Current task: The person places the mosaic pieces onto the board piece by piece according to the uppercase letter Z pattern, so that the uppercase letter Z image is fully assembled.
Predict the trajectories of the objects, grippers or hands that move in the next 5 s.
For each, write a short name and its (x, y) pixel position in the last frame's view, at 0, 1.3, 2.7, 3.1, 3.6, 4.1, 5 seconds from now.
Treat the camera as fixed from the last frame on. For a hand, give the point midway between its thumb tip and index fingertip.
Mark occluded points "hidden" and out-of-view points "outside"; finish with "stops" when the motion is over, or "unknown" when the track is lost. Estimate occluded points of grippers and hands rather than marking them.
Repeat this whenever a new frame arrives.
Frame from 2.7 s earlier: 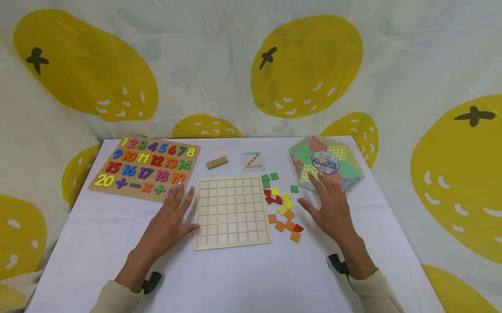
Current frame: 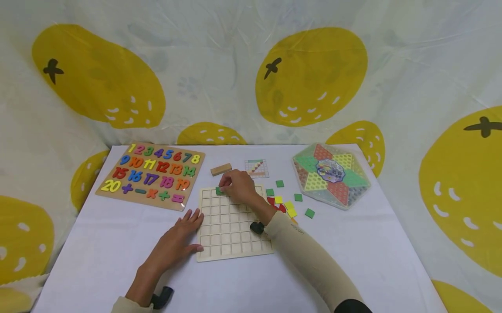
green square tile: (270, 192) hidden (268, 190) (249, 186) (224, 193) stops
right hand: (225, 189) (252, 188) (275, 188) (255, 185) (231, 191) (229, 191) (267, 181)

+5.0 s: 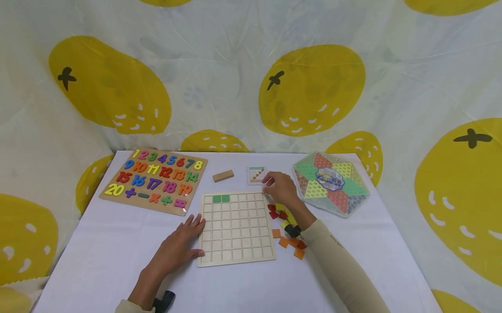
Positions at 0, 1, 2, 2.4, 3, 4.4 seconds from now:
green square tile: hidden (264, 190) (234, 197) stops
green square tile: (299, 204) (299, 204) (299, 204) (299, 204) hidden (262, 198)
right hand: (268, 187) (269, 189) (239, 197) (244, 196) (283, 196) (268, 197)

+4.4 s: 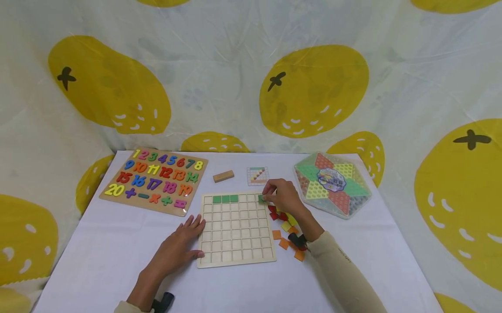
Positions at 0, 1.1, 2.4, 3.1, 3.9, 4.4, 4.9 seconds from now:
green square tile: (262, 198) (243, 198) stops
green square tile: (311, 222) (311, 222) (310, 221) (303, 221) (272, 203) (254, 197) (250, 197)
right hand: (268, 197) (250, 199) (313, 221) (309, 221) (279, 202) (261, 196) (257, 196)

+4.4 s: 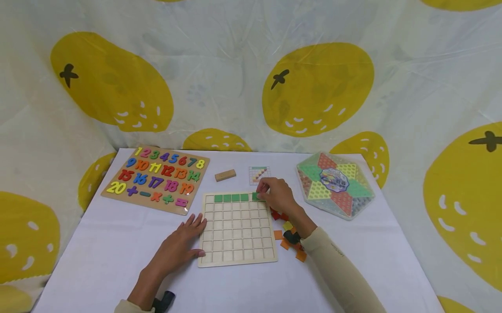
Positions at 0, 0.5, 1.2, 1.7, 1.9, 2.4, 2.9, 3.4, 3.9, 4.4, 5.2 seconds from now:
red quarter-circle tile: (273, 209) (273, 209) (273, 209) (274, 210) (272, 207) (258, 204) (253, 205) stops
yellow square tile: (281, 208) (281, 208) (281, 208) (281, 208) (281, 208) (281, 208) (281, 208) (281, 208) (281, 208) (282, 208) (253, 202)
right hand: (263, 195) (259, 196) (276, 204) (278, 210) (277, 207) (260, 205) (254, 205) (257, 204) (282, 206) (288, 211) (259, 201)

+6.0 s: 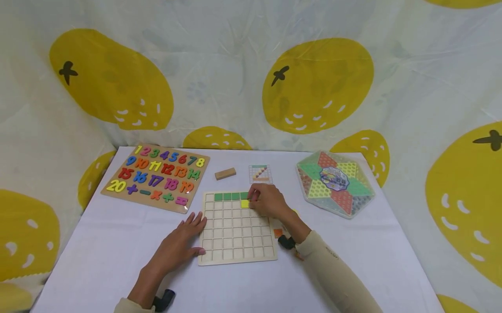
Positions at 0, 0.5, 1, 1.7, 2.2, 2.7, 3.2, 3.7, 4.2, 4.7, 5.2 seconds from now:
red quarter-circle tile: hidden (275, 213) (275, 213) (250, 209) (245, 212) stops
yellow square tile: (293, 212) (293, 212) (293, 212) (293, 212) (293, 212) (294, 213) (295, 214) (297, 214) (299, 215) (281, 210) (252, 207)
right hand: (254, 203) (278, 211) (278, 212) (256, 210) (250, 212) (266, 206) (288, 215) (298, 215) (303, 215) (286, 209) (257, 206)

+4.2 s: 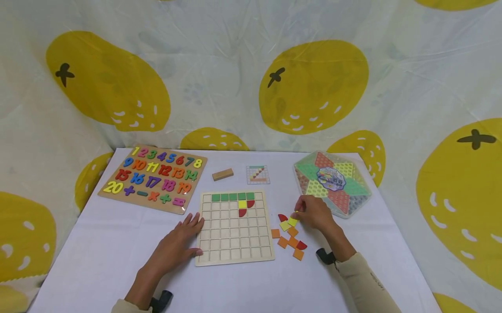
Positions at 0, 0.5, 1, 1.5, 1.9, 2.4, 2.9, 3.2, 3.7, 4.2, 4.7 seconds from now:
yellow square tile: (296, 215) (278, 210) (249, 207) (234, 212) stops
red quarter-circle tile: (282, 217) (282, 217) (282, 217) (282, 217) (282, 217) (282, 217) (282, 217) (281, 217) (271, 214) (244, 219) (234, 222)
right hand: (300, 215) (283, 209) (254, 206) (239, 209) (240, 214) (258, 211) (285, 217) (286, 221) (273, 214) (250, 218) (239, 222)

